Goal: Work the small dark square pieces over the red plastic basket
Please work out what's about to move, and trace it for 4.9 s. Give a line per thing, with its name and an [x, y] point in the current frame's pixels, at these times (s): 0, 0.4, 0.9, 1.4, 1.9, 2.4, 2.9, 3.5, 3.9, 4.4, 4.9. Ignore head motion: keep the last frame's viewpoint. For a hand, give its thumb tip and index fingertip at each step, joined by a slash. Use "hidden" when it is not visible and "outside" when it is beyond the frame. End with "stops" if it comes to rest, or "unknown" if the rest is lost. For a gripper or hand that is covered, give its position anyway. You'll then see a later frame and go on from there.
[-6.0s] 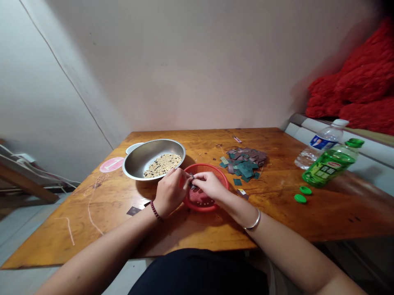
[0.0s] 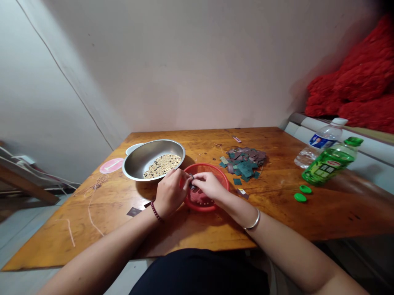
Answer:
left hand: [189, 179]/[185, 181] [189, 179]/[185, 180] [189, 179]/[186, 180] [187, 178]/[185, 180] [187, 178]/[185, 180] [188, 178]/[185, 179] [189, 179]/[190, 173] [189, 178]/[190, 168] [189, 180]/[191, 173] stops

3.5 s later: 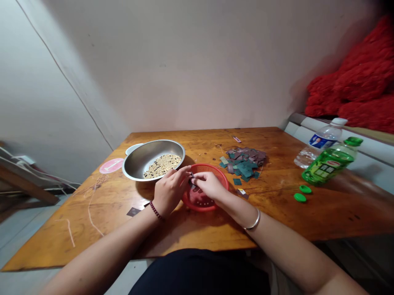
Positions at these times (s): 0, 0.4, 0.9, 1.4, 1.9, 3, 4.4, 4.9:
left hand: [189, 178]/[190, 168] [189, 180]/[191, 173] [188, 179]/[192, 173] [189, 179]/[190, 171] [189, 179]/[189, 174] [188, 179]/[187, 178] stops

